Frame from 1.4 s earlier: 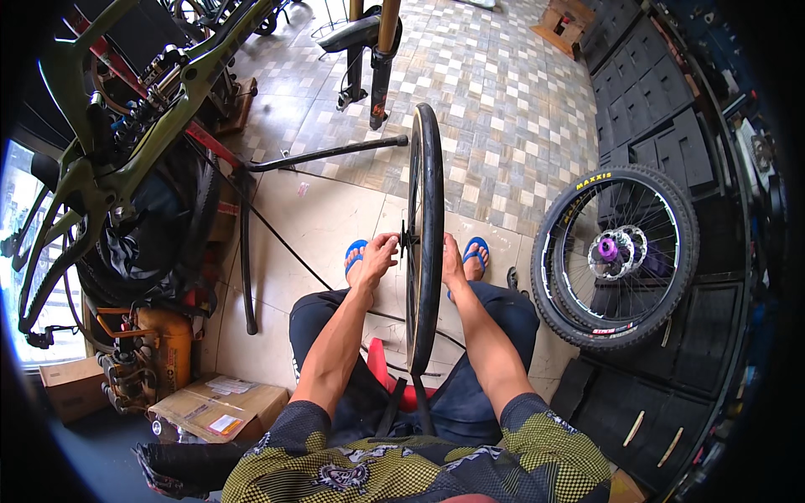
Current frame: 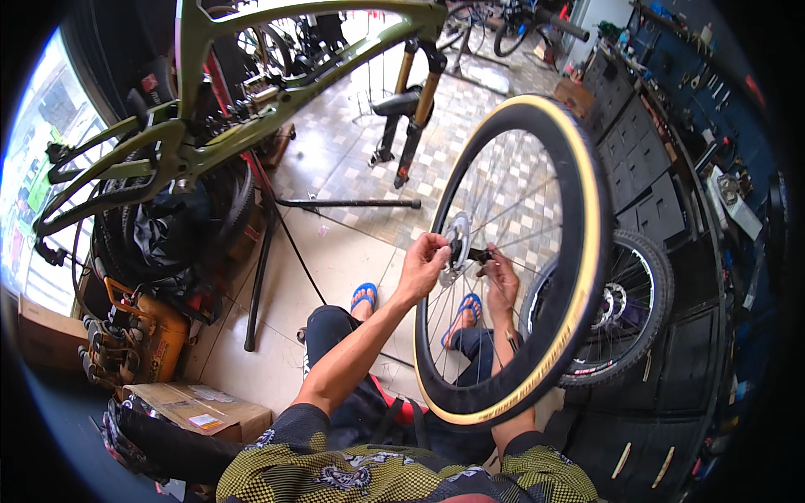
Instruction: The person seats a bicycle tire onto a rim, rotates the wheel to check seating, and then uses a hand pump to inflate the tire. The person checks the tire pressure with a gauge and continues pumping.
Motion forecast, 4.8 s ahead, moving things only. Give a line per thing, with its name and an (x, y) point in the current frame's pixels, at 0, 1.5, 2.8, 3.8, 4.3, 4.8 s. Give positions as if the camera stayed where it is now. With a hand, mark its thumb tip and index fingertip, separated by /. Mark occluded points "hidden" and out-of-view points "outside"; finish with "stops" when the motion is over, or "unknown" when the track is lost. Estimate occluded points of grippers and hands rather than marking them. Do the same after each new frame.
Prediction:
black bicycle wheel with tan-wall tire: (484, 255) (453, 269) (436, 275) stops
left hand: (447, 249)/(445, 244) (428, 260)/(418, 252) (415, 266)/(408, 263) stops
right hand: (489, 261)/(491, 246) (462, 263)/(467, 265) (450, 273)/(455, 271) stops

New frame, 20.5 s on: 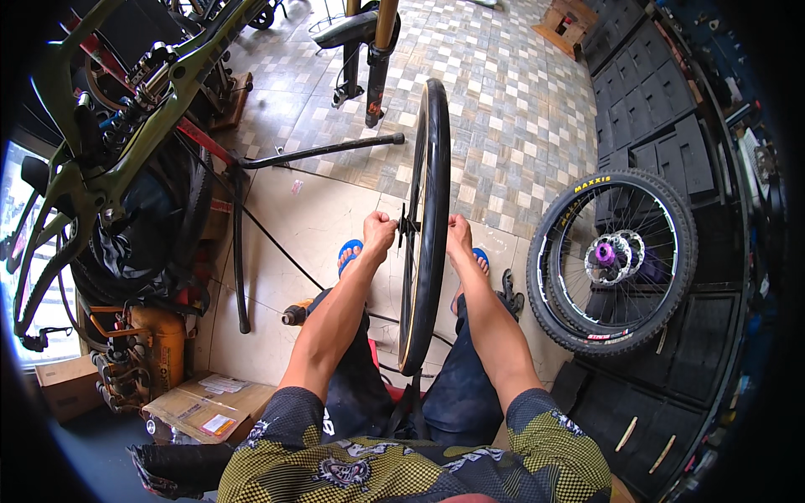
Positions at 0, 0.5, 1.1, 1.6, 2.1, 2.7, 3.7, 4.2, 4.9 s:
black bicycle wheel with tan-wall tire: (425, 226) (433, 239) (438, 250) (435, 254) (436, 272) (434, 257) (463, 284) (467, 262) (474, 278)
left hand: (396, 223)/(388, 221) (398, 228)/(392, 226) (382, 209)/(403, 225) (472, 273)/(427, 214) (452, 299)/(435, 258) (444, 238)/(430, 214) (514, 325)/(492, 283) (389, 298)/(386, 287) (375, 301)/(364, 286)
right hand: (436, 225)/(443, 223) (446, 220)/(450, 224) (482, 208)/(472, 190) (408, 360)/(426, 319) (425, 364)/(440, 312) (411, 360)/(424, 318) (465, 365)/(486, 328) (476, 309)/(493, 289) (557, 250)/(544, 254)

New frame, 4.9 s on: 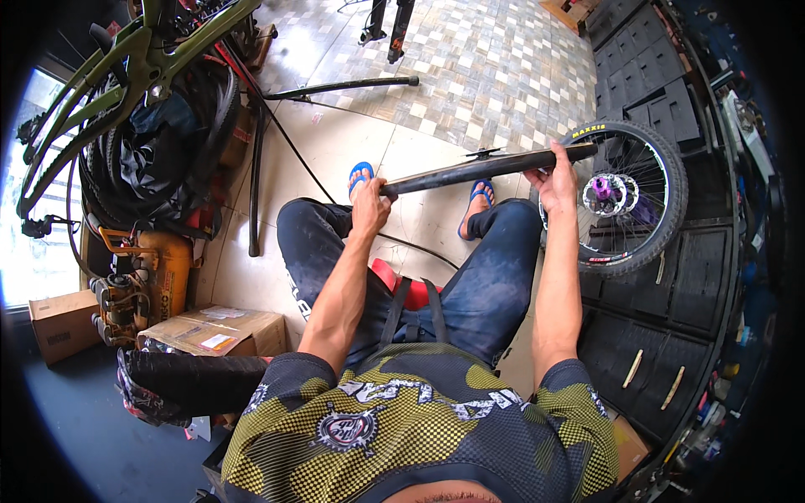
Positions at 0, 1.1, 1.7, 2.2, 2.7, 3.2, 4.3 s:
black bicycle wheel with tan-wall tire: (485, 167) (450, 168) (433, 156) (428, 143) (423, 142) (424, 143) (416, 146)
left hand: (393, 195)/(384, 181) (367, 160)/(355, 146) (421, 109)/(406, 87) (367, 92)/(357, 73) (359, 93)/(349, 75) (360, 94)/(351, 75) (325, 104)/(316, 87)
right hand: (555, 142)/(544, 150) (488, 122)/(503, 99) (502, 114)/(507, 95) (498, 102)/(497, 75) (493, 102)/(488, 70) (496, 107)/(491, 73) (506, 135)/(513, 110)

